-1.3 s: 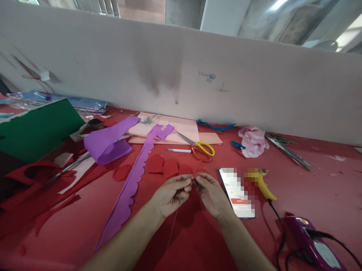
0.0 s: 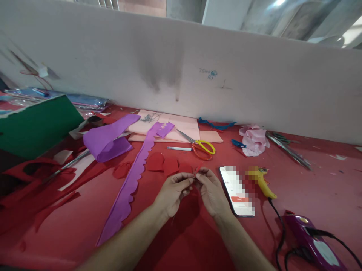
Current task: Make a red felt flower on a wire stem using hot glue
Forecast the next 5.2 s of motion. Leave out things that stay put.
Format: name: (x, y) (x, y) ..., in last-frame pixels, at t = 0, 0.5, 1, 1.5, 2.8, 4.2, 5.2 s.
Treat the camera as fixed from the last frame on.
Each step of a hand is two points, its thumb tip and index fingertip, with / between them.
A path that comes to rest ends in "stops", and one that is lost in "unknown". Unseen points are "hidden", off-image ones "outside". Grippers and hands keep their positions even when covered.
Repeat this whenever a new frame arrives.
wire stem with red felt tip: (188, 194) (190, 192) (188, 190) (190, 189) (193, 195) (176, 202) (179, 201)
red felt petal: (202, 171) (202, 171) (202, 171) (202, 171) (202, 171) (195, 172) (194, 170)
left hand: (196, 180)/(194, 177) (195, 180)/(193, 177) (195, 179)/(190, 178) (194, 179)/(189, 178) (198, 180)/(198, 180) (178, 194)/(177, 189) (181, 208)/(180, 200)
right hand: (198, 175)/(200, 171) (198, 173)/(203, 169) (194, 175)/(192, 180) (196, 175)/(194, 175) (197, 177)/(195, 176) (194, 172)/(196, 172) (191, 168)/(192, 170)

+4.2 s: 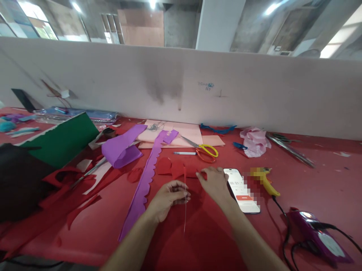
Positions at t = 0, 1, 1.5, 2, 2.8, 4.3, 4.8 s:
left hand: (187, 193)/(186, 189) (191, 203)/(189, 197) (185, 191)/(182, 187) (184, 191)/(184, 184) (183, 190)/(180, 185) (186, 176)/(181, 174) (195, 175)/(193, 173)
right hand: (200, 174)/(201, 174) (197, 171)/(198, 173) (199, 170)/(197, 171) (204, 165)/(203, 165) (198, 166)/(197, 168) (202, 166)/(202, 168) (202, 167)/(205, 168)

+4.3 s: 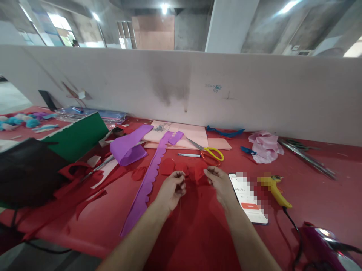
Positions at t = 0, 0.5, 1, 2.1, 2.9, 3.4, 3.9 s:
yellow hot glue gun: (273, 187) (273, 187) (273, 187) (273, 187) (273, 187) (269, 183) (287, 180)
wire stem with red felt tip: (181, 198) (189, 198) (193, 199) (196, 240) (200, 236) (195, 230) (192, 238)
red felt petal: (201, 178) (201, 180) (204, 179) (203, 204) (203, 208) stops
left hand: (188, 178)/(184, 176) (197, 178)/(196, 176) (195, 176)/(200, 177) (198, 225)/(197, 222) (196, 218)/(193, 214) stops
right hand: (205, 169)/(206, 171) (205, 170)/(208, 171) (209, 169)/(212, 171) (204, 191)/(206, 190) (273, 199)/(268, 193) (271, 189)/(275, 185) (282, 187)/(286, 187)

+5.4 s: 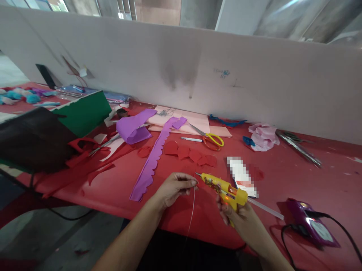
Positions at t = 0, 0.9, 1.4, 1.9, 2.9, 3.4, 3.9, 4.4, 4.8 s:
yellow hot glue gun: (225, 190) (226, 186) (252, 172) (269, 163) stops
wire stem with red felt tip: (193, 204) (194, 200) (193, 201) (193, 199) (203, 171) (204, 175) (203, 178) stops
red felt petal: (203, 181) (203, 181) (203, 181) (203, 181) (209, 156) (211, 154) stops
left hand: (196, 183)/(196, 183) (196, 184)/(197, 184) (196, 182)/(196, 182) (195, 181)/(194, 179) (203, 161)/(201, 161) (206, 164)/(204, 164) (206, 164)/(204, 164) stops

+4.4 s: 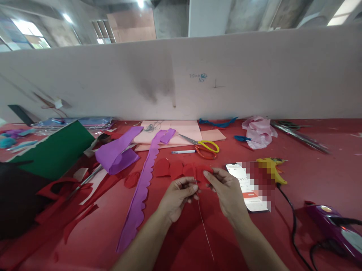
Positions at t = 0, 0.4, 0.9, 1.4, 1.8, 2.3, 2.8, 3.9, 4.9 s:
wire stem with red felt tip: (200, 209) (199, 209) (198, 207) (198, 203) (198, 201) (198, 199) (198, 200) (199, 206) (201, 206)
red felt petal: (203, 174) (203, 174) (203, 172) (202, 171) (200, 169) (199, 168) (199, 168) (201, 171) (198, 171)
left hand: (199, 187)/(196, 183) (199, 188)/(196, 182) (199, 185)/(197, 181) (199, 184)/(200, 179) (198, 182)/(199, 179) (198, 181)/(198, 175) (198, 182)/(199, 177) (188, 179)/(190, 173) (193, 178)/(191, 178)
right hand: (204, 172)/(205, 173) (205, 172)/(205, 173) (202, 175)/(203, 177) (197, 178)/(197, 176) (196, 178)/(196, 175) (196, 175)/(197, 176) (197, 176)/(198, 174) (196, 178)/(198, 173) (194, 181)/(197, 175)

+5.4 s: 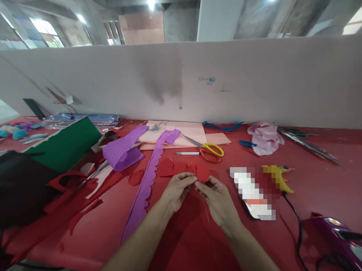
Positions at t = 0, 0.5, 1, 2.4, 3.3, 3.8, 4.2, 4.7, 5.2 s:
wire stem with red felt tip: (204, 205) (202, 202) (202, 204) (197, 192) (197, 190) stops
red felt petal: (203, 174) (202, 173) (201, 173) (196, 174) (195, 174) (196, 175) (195, 174) (193, 175) (194, 177)
left hand: (197, 179)/(195, 179) (197, 180)/(195, 178) (196, 180)/(195, 180) (195, 180)/(190, 183) (197, 183)/(193, 182) (196, 182)/(190, 181) (196, 180)/(192, 181) (196, 181)/(190, 182) (198, 188)/(192, 185)
right hand: (197, 183)/(199, 178) (199, 182)/(201, 181) (197, 184)/(197, 181) (193, 186)/(193, 185) (196, 185)/(197, 183) (195, 186)/(195, 186) (196, 183)/(195, 182) (195, 184)/(192, 185) (196, 188)/(196, 188)

